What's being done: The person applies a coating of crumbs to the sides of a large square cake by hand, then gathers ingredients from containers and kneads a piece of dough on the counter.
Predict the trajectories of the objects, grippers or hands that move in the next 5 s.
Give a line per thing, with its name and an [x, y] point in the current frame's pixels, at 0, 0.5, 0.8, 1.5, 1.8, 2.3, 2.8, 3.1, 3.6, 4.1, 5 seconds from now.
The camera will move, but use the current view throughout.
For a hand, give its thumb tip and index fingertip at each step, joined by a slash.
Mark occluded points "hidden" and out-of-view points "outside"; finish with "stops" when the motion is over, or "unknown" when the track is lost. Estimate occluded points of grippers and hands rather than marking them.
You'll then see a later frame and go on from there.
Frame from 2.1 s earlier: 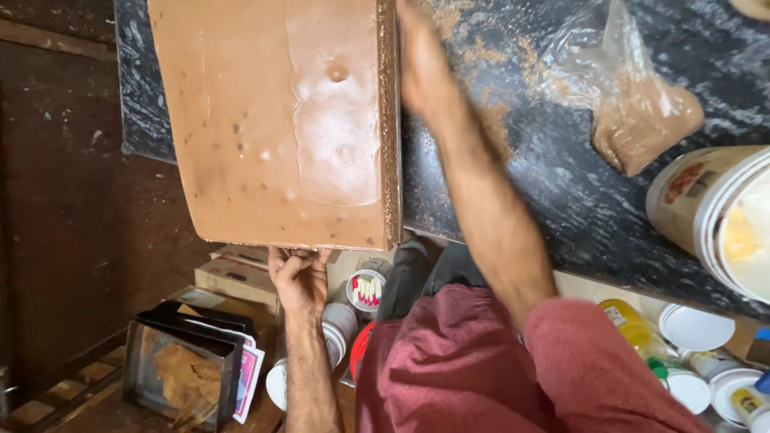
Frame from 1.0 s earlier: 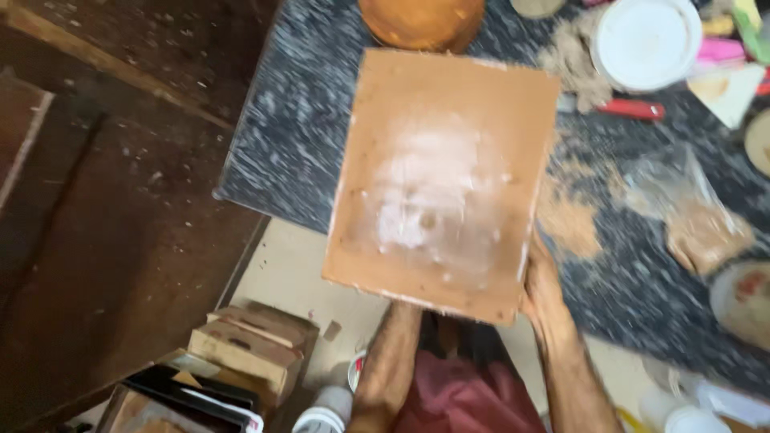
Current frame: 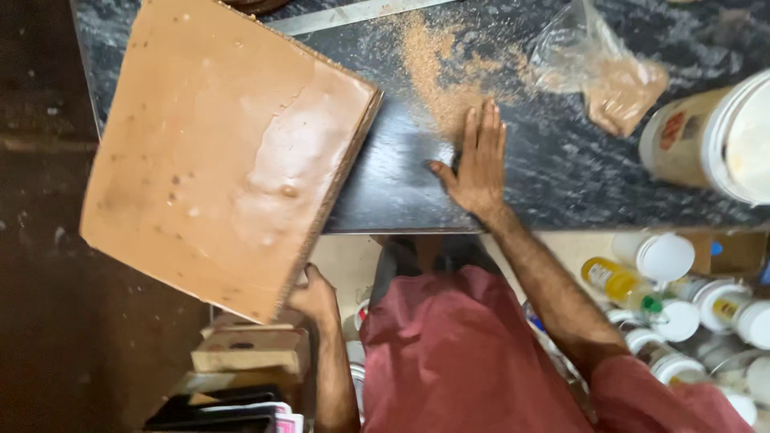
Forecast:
large square chocolate-frosted cake: [229, 156] [206, 153] [179, 158] [164, 195] stops
clear plastic bag of crumbs: [608, 78] [608, 78] [608, 78] [646, 62] [635, 114] [456, 299] [383, 384] [376, 383] [348, 358] [350, 355] [340, 341]
long knife with red handle: [359, 12] [359, 12] [359, 12] [359, 12] [359, 12] [359, 12] [359, 12] [359, 12] [345, 31] [391, 85] [530, 122]
pile of brown crumbs: [439, 78] [413, 82] [462, 98] [462, 98] [462, 98] [462, 98] [413, 126] [407, 111] stops
left hand: [306, 274]/[277, 263] [277, 277]/[242, 255] [302, 268]/[265, 235] [483, 264]/[474, 229] [616, 207]/[614, 173] [425, 311]/[416, 278] [371, 418]/[338, 386] [366, 417]/[331, 397] [340, 387]/[307, 364] [339, 380]/[308, 357] [336, 367]/[316, 345]
right hand: [435, 160]/[486, 114] [417, 101]/[451, 41] [461, 63]/[473, 30] [667, 64]/[704, 0] [664, 143]/[685, 48] [512, 153]/[517, 109] [349, 80]/[346, 11] [394, 47]/[381, 25] [405, 26]/[382, 11] [455, 94]/[449, 87] [576, 180]/[573, 164]

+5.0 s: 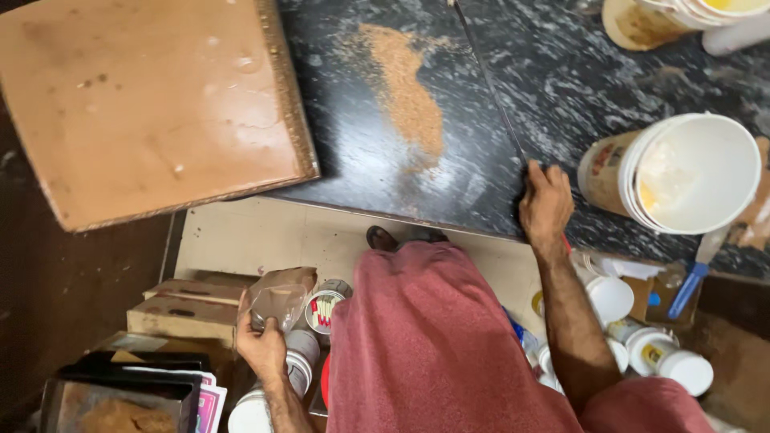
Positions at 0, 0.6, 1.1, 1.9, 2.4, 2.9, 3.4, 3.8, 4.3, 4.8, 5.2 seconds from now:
clear plastic bag of crumbs: [280, 298] [270, 308] [264, 297] [294, 319] [287, 274] [296, 259] [289, 260] [298, 258] [310, 253] [306, 244] [322, 242]
long knife with red handle: [503, 120] [467, 76] [494, 53] stops
pile of brown crumbs: [407, 94] [407, 94] [407, 94] [383, 121] [358, 108] [360, 113] [350, 124] [342, 133] [354, 150] [357, 108] [351, 117]
left hand: [270, 318]/[254, 293] [264, 329]/[238, 305] [260, 320]/[230, 297] [292, 340]/[261, 324] [293, 297]/[257, 271] [301, 273]/[275, 246] [286, 285]/[262, 252] [296, 285]/[272, 253] [325, 272]/[281, 236] [326, 262]/[279, 237] [332, 259]/[297, 238]
right hand: [533, 176]/[532, 161] [497, 111]/[494, 95] [434, 90]/[462, 44] [337, 77]/[331, 16] [354, 107]/[341, 60] [357, 165]/[383, 101] [314, 120]/[315, 99] [354, 122]/[357, 125] [303, 231]/[296, 239] [351, 126]/[395, 82] [312, 77]/[323, 16]

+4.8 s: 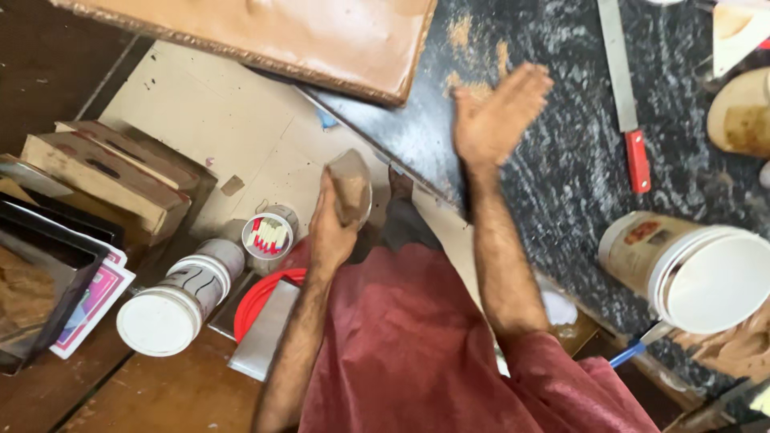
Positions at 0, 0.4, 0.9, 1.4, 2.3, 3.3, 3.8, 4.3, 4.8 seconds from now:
clear plastic bag of crumbs: [349, 189] [357, 191] [393, 181] [395, 188] [398, 178] [376, 155] [397, 197] [442, 230] [436, 251]
pile of brown crumbs: [473, 72] [459, 77] [440, 136] [419, 131] [422, 149] hidden hidden hidden hidden
left hand: [359, 217]/[324, 167] [359, 214]/[334, 175] [393, 202]/[372, 159] [414, 198]/[371, 163] [420, 193]/[377, 151] [395, 186]/[374, 147] [404, 223]/[382, 168] [440, 255]/[438, 196] [425, 271]/[441, 221]
right hand: [459, 88]/[531, 67] [459, 11]/outside [533, 171]/[551, 132] [440, 100]/[462, 77] unknown

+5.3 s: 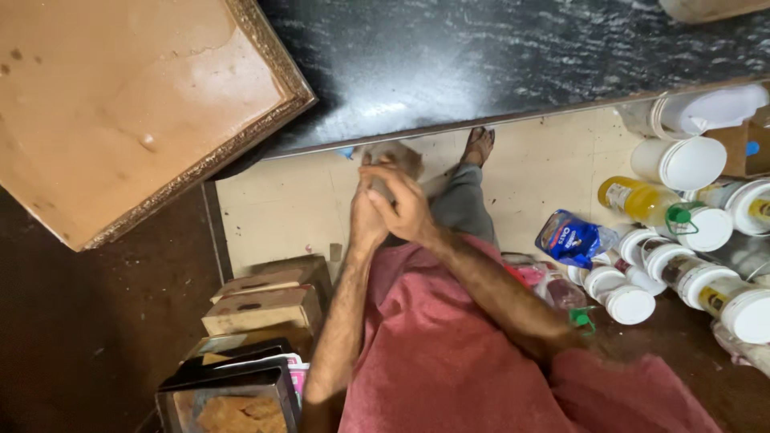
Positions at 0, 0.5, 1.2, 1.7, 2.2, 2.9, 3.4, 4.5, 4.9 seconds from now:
clear plastic bag of crumbs: [392, 165] [409, 174] [573, 129] [633, 46] outside [434, 58] [399, 50] hidden hidden
white plastic tub with tan label: [716, 8] [716, 8] [716, 8] [716, 8] [716, 8] [447, 80] [429, 51] [598, 191] [656, 239]
round white plastic lid: hidden hidden outside outside outside outside outside [508, 170] [555, 221]
left hand: [398, 187]/[374, 150] [425, 221]/[412, 173] [529, 124]/[555, 132] [597, 33]/[604, 46] outside [398, 86]/[372, 66] [402, 70]/[399, 33] [622, 188]/[603, 148] [694, 272]/[665, 222]
right hand: [383, 170]/[383, 156] [413, 219]/[423, 155] [565, 98]/[543, 112] outside/[628, 3] outside outside outside [669, 195]/[665, 188] [710, 253]/[693, 233]

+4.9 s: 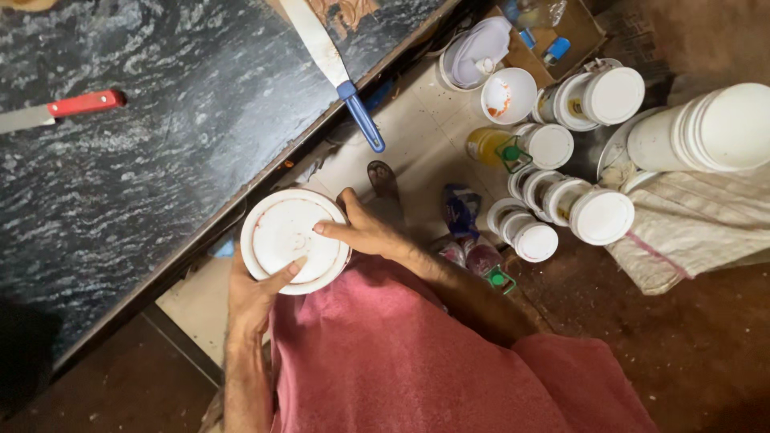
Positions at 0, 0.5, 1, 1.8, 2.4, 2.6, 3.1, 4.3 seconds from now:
white plastic tub with tan label: [298, 237] [367, 188] [431, 18] hidden hidden hidden hidden hidden
round white plastic lid: [296, 242] [370, 183] outside hidden hidden hidden hidden hidden
beige frayed cleaning rag: hidden hidden hidden hidden [88, 220] [196, 266] [241, 341] [181, 327]
left hand: [297, 262]/[268, 233] [312, 222]/[288, 207] [221, 233]/[202, 222] unknown
right hand: [318, 229]/[337, 204] [393, 164]/[396, 160] outside [286, 126]/[299, 117] [199, 258]/[191, 241] [158, 309]/[158, 307] [171, 409]/[157, 391] [94, 338]/[65, 334]

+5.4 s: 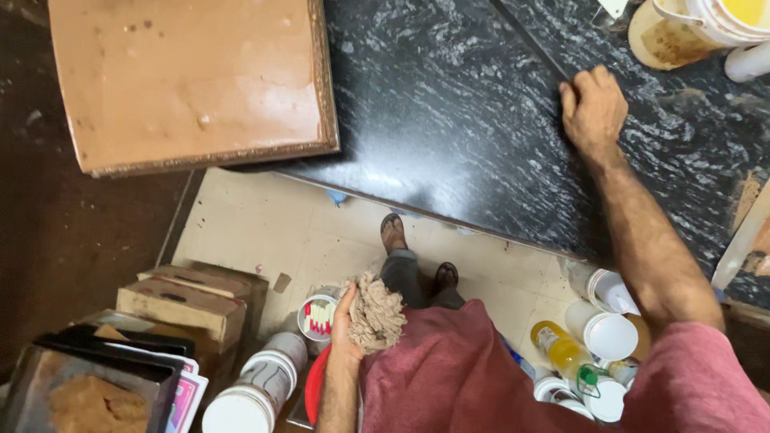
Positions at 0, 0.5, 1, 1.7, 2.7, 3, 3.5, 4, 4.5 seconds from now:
large square chocolate-frosted cake: [192, 72] [192, 72] [192, 72] [192, 72] [192, 72] [192, 72] [213, 48] [235, 62] [243, 86]
long knife with red handle: [539, 51] [465, 237] [450, 356] [675, 236] [637, 211] stops
beige frayed cleaning rag: [374, 313] [398, 330] [337, 302] [432, 374] [424, 336] [422, 269] [314, 5] hidden hidden
left hand: [351, 283]/[376, 284] [369, 316]/[393, 301] [327, 287]/[332, 285] [404, 355]/[432, 338] [381, 353]/[400, 326] [385, 350]/[420, 311] [137, 184]/[113, 137] outside/[25, 32] outside
right hand: [561, 88]/[576, 92] [498, 249]/[482, 234] [515, 397]/[519, 389] [590, 324]/[596, 310] [411, 379]/[404, 359] [441, 275]/[433, 270] outside outside [336, 79]/[336, 65]

